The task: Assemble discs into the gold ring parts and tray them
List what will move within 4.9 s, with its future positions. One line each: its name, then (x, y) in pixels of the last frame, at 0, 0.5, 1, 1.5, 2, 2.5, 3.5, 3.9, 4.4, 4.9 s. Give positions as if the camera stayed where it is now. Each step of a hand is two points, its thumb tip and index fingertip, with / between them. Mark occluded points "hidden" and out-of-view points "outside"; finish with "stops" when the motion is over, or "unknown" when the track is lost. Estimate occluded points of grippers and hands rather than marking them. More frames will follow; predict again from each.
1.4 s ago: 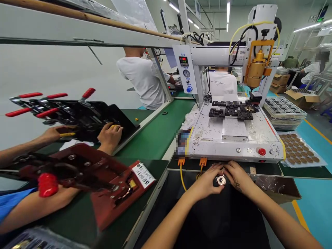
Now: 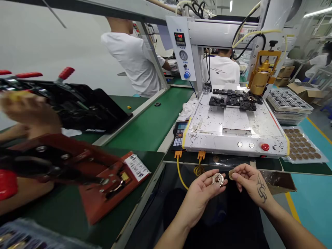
gold ring part: (218, 180) (218, 188) (217, 191) (218, 191) (215, 191) (202, 194) (127, 185) (112, 182) (95, 200) (92, 209)
gold ring part: (116, 187) (116, 187) (116, 187) (116, 187) (116, 187) (116, 187) (116, 187) (109, 187) (17, 248) hidden
thin brown disc: (232, 175) (229, 186) (218, 192) (219, 192) (216, 191) (200, 195) (102, 202) (93, 194) (77, 211) outside
red-handled press lever: (5, 185) (5, 185) (5, 185) (5, 185) (5, 185) (5, 185) outside outside outside outside
left hand: (222, 184)/(219, 171) (216, 187)/(220, 177) (214, 191)/(220, 179) (216, 193)/(222, 180) (217, 194)/(213, 173) (204, 194)/(205, 195) outside (113, 194)/(112, 191) outside/(32, 240) unknown
right hand: (232, 173)/(233, 174) (231, 181)/(235, 190) (222, 187)/(227, 194) (223, 188)/(227, 195) (221, 191)/(217, 190) (207, 200)/(201, 184) (142, 184)/(137, 176) (127, 182)/(122, 177) (114, 196)/(100, 194) unknown

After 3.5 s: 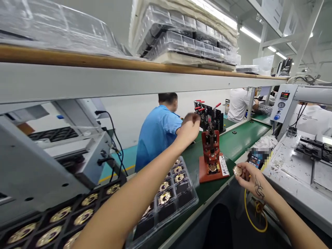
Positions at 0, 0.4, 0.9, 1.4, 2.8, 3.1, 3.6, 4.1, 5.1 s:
gold ring part: (238, 171) (223, 164) (212, 168) stops
gold ring part: (213, 169) (212, 166) (194, 168) (170, 172) (173, 202) outside outside outside hidden
gold ring part: (164, 198) (164, 198) (164, 198) (164, 198) (164, 198) (164, 198) (164, 198) (167, 192) outside
thin brown disc: (238, 171) (222, 164) (211, 168) (209, 169) hidden hidden hidden hidden hidden
red-handled press lever: (198, 119) (210, 120) (210, 120) (214, 107) (215, 144) stops
left hand: (202, 120)/(204, 123) (215, 171)/(215, 169) (197, 172)/(198, 168) (172, 175)/(172, 167) (165, 206)/(166, 198) outside (98, 225)/(102, 221) (170, 194)/(168, 195) outside
right hand: (237, 177)/(235, 169) (223, 169)/(222, 165) (213, 173)/(210, 167) (215, 108)/(209, 116) (204, 212)/(201, 208) (227, 214)/(225, 210) (231, 218)/(229, 216) (250, 222)/(245, 224) outside

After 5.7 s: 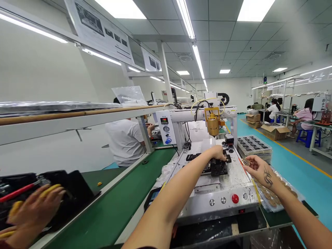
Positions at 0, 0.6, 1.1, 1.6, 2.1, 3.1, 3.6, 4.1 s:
gold ring part: (225, 154) (195, 162) (190, 194) outside outside outside outside outside
gold ring part: (246, 162) (222, 158) (222, 155) (216, 155) stops
left hand: (228, 154)/(227, 152) (200, 167)/(200, 162) (192, 202)/(196, 192) outside outside outside outside outside
right hand: (244, 166)/(244, 161) (222, 160)/(222, 158) (226, 158)/(227, 157) (233, 220)/(232, 218) outside outside (205, 246)/(205, 244) outside

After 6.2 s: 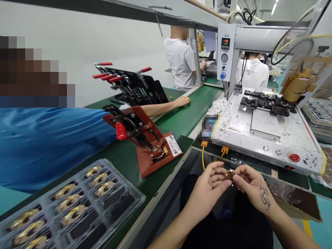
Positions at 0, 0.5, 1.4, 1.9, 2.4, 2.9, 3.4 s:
gold ring part: (158, 156) (158, 156) (158, 156) (155, 154) (80, 182) outside outside
gold ring part: (230, 175) (215, 180) (182, 150) (167, 148) (154, 157) stops
thin brown disc: hidden hidden (140, 165) (147, 157) (50, 194) outside outside
thin brown disc: (230, 176) (211, 184) (157, 163) (148, 156) (136, 165) (117, 174) hidden
red-handled press lever: (121, 131) (121, 131) (77, 98) (103, 92) (103, 92) (92, 64) (101, 120)
left hand: (230, 181)/(225, 167) (217, 180)/(218, 182) (63, 88)/(81, 94) (161, 159)/(160, 155) (80, 186)/(85, 176) outside/(5, 212) outside/(46, 234)
right hand: (231, 176)/(233, 180) (218, 188)/(207, 176) (183, 156)/(180, 147) (168, 153)/(166, 150) (149, 162)/(150, 156) (70, 61)/(85, 87) (117, 154)/(92, 145)

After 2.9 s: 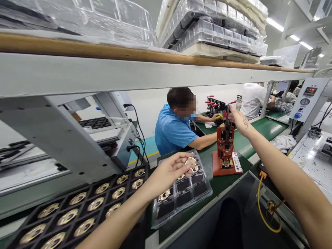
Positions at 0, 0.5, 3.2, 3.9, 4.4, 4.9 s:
gold ring part: (190, 163) (199, 183) outside hidden hidden hidden
gold ring part: (164, 195) hidden (189, 181) outside hidden outside
thin brown disc: (190, 163) (199, 183) hidden hidden hidden hidden
red-handled press lever: (232, 104) (231, 132) (231, 138) (231, 138) hidden hidden
left hand: (193, 165)/(192, 158) (202, 187)/(201, 176) (190, 182)/(188, 185) outside outside unknown
right hand: (232, 105)/(224, 113) (233, 152)/(226, 143) (271, 222)/(263, 218) outside outside outside

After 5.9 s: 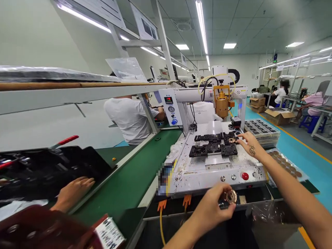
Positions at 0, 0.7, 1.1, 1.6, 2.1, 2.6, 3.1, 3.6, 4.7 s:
gold ring part: (231, 196) (227, 214) (232, 221) (229, 215) (222, 211) (224, 210) (213, 216) (205, 229) (207, 234)
gold ring part: (232, 140) (229, 133) stops
thin brown disc: hidden hidden hidden hidden hidden (244, 204) (232, 211) (223, 226) (213, 237)
left hand: (229, 205)/(230, 193) (227, 225)/(231, 210) (231, 232)/(236, 217) (231, 228)/(233, 215) (223, 219)/(224, 207) (226, 217)/(227, 205) (222, 225)/(216, 211) (205, 231)/(212, 217) (208, 239)/(214, 223)
right hand: (238, 142)/(238, 141) (240, 200)/(233, 199) (237, 209)/(233, 203) (244, 228)/(238, 227) (239, 208)/(236, 209) (244, 199)/(243, 200) (232, 207)/(236, 211) (225, 218)/(231, 230) (216, 230)/(221, 240)

